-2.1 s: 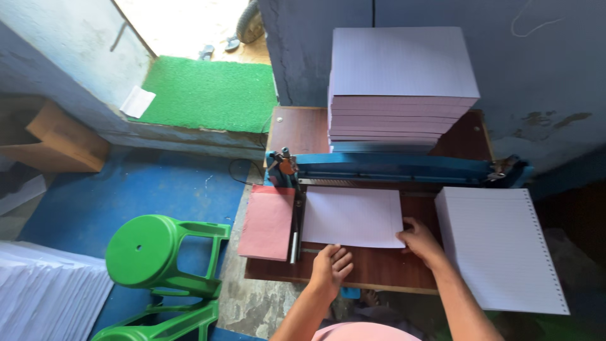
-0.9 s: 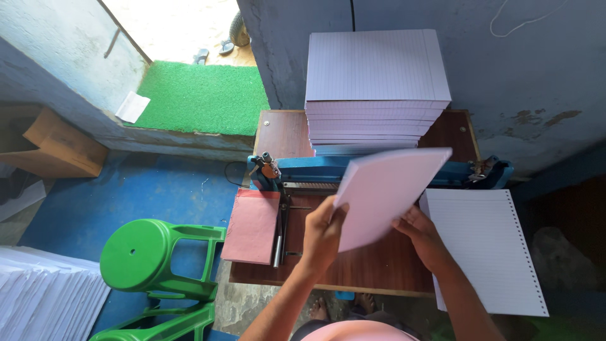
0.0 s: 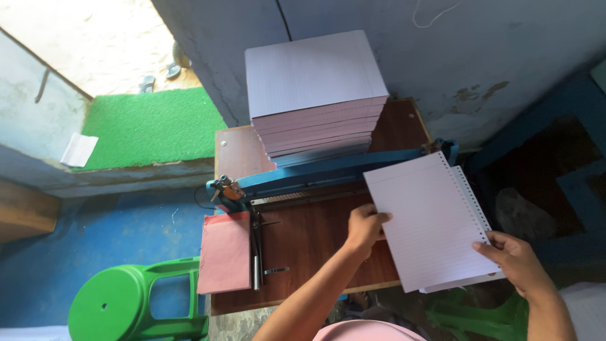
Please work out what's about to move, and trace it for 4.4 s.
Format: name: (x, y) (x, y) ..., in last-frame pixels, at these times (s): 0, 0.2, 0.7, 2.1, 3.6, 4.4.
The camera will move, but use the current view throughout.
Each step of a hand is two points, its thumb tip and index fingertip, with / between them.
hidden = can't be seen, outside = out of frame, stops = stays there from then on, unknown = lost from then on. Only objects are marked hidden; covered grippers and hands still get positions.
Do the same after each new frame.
bunch of white ruled sheets: (431, 222) (449, 227) (457, 232) (457, 232) (450, 238) (450, 238)
left hand: (388, 215)/(387, 212) (409, 216)/(407, 216) (419, 220)/(414, 223) (442, 227)/(414, 228) (287, 142)/(278, 120) (287, 144)/(280, 121)
right hand: (474, 244)/(472, 241) (493, 250)/(494, 247) (501, 257)/(506, 259) (486, 215)/(490, 223) (400, 107)/(393, 89) (394, 91)/(396, 98)

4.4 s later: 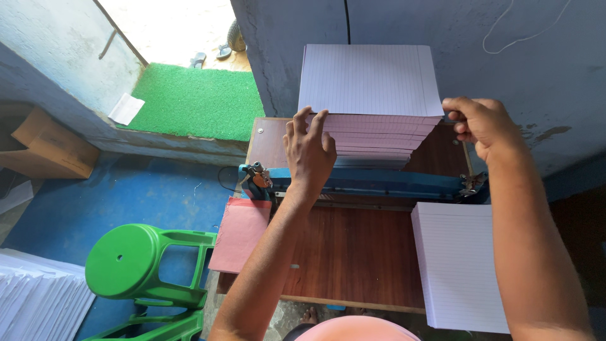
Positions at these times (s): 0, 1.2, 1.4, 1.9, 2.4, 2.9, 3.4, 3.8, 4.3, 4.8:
ruled sheets with printed back cover: (369, 80) (378, 105) (378, 117) (376, 173) (350, 226) (348, 228) (350, 231) (350, 231) (350, 240) (345, 229)
left hand: (325, 136)/(323, 112) (318, 136)/(323, 122) (309, 140)/(308, 135) (294, 174)/(287, 170) (298, 228)/(294, 228) (292, 234)/(295, 225) (294, 232)/(296, 229) (294, 231)/(296, 230) (293, 244)/(294, 241) (276, 253)/(289, 239)
right hand: (448, 104)/(448, 112) (460, 132)/(452, 117) (465, 157)/(461, 137) (456, 182)/(457, 177) (398, 237)/(398, 228) (398, 241)/(393, 228) (403, 234)/(395, 226) (406, 238)/(405, 233) (427, 245)/(409, 243) (407, 250)/(402, 249)

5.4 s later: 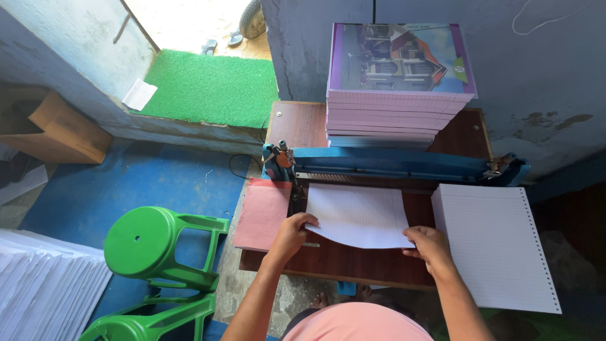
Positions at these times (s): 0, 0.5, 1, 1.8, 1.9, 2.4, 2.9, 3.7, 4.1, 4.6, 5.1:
left hand: (301, 234)/(315, 224) (306, 224)/(319, 210) (329, 240)/(318, 224) (330, 230)/(326, 236) (331, 229)/(326, 237) (329, 236)/(330, 236) (324, 236)/(326, 235) (325, 239)/(329, 239) (325, 238)/(330, 239) (333, 236)/(333, 238) (348, 241)/(345, 243)
right hand: (407, 230)/(404, 234) (399, 223)/(396, 227) (399, 225)/(394, 226) (401, 227)/(400, 219) (402, 229)/(401, 219) (402, 229)/(401, 218) (404, 230)/(404, 218) (410, 232)/(409, 220) (411, 231)/(411, 219) (416, 230)/(416, 217) (425, 229)/(420, 218)

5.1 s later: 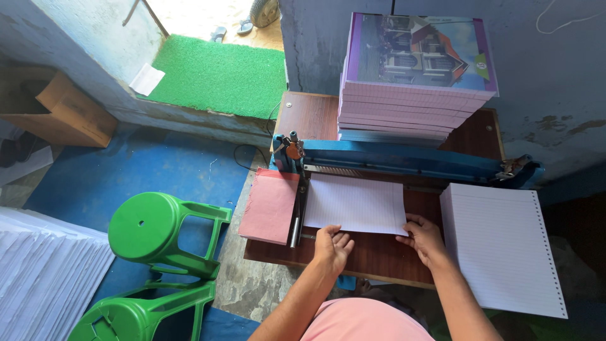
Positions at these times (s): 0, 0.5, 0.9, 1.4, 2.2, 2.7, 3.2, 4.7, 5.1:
ruled sheets with printed back cover: (355, 204) (359, 207) (361, 210) (365, 212) (375, 220) (365, 213) (375, 217) outside outside
left hand: (338, 227)/(336, 229) (340, 223)/(334, 228) (341, 229)/(335, 234) (339, 233)/(340, 235) (345, 243)/(348, 241) (341, 236)/(339, 236) (339, 235)/(345, 238) (543, 215)/(557, 194) (592, 279)/(583, 271)
right hand: (398, 217)/(396, 209) (398, 208)/(400, 206) (394, 204)/(410, 207) (394, 208)/(417, 208) (406, 218)/(426, 215) (394, 210)/(414, 208) (421, 204)/(429, 196) outside/(601, 242) outside

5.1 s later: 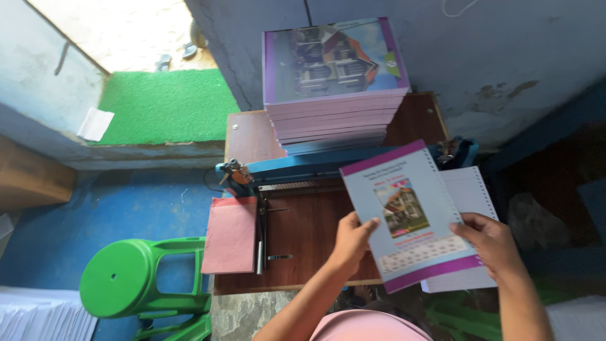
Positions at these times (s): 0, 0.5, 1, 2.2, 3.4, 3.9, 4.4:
ruled sheets with printed back cover: (407, 215) (456, 228) (461, 227) (468, 222) (443, 222) stops
left hand: (375, 220)/(379, 217) (425, 225)/(420, 223) (429, 223)/(418, 217) (454, 216)/(419, 210) (290, 115)/(267, 87) (280, 103)/(273, 87) (276, 104)/(268, 87)
right hand: (454, 227)/(451, 220) (499, 245)/(503, 238) (500, 246)/(508, 241) (485, 196)/(473, 206) (363, 96)/(359, 85) (363, 94)/(360, 85) (365, 93)/(364, 83)

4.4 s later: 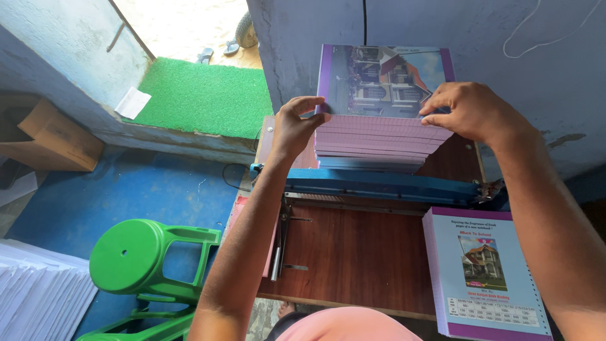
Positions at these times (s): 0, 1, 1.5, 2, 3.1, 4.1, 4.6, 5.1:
ruled sheets with purple house-picture cover: (385, 81) (384, 73) (391, 76) (409, 101) (361, 230) (357, 229) (359, 230) (359, 235)
left hand: (327, 117)/(322, 99) (329, 90)/(331, 78) (329, 80)/(329, 73) (314, 92)/(313, 82) (305, 232)/(304, 214) (302, 224)/(307, 218) (301, 226)/(305, 221) (301, 228)/(304, 226)
right hand: (424, 123)/(424, 112) (427, 105)/(430, 98) (460, 112)/(462, 99) (509, 118)/(517, 112) (413, 246)/(420, 225) (408, 238)/(406, 229) (407, 238)/(404, 229) (408, 243)/(407, 234)

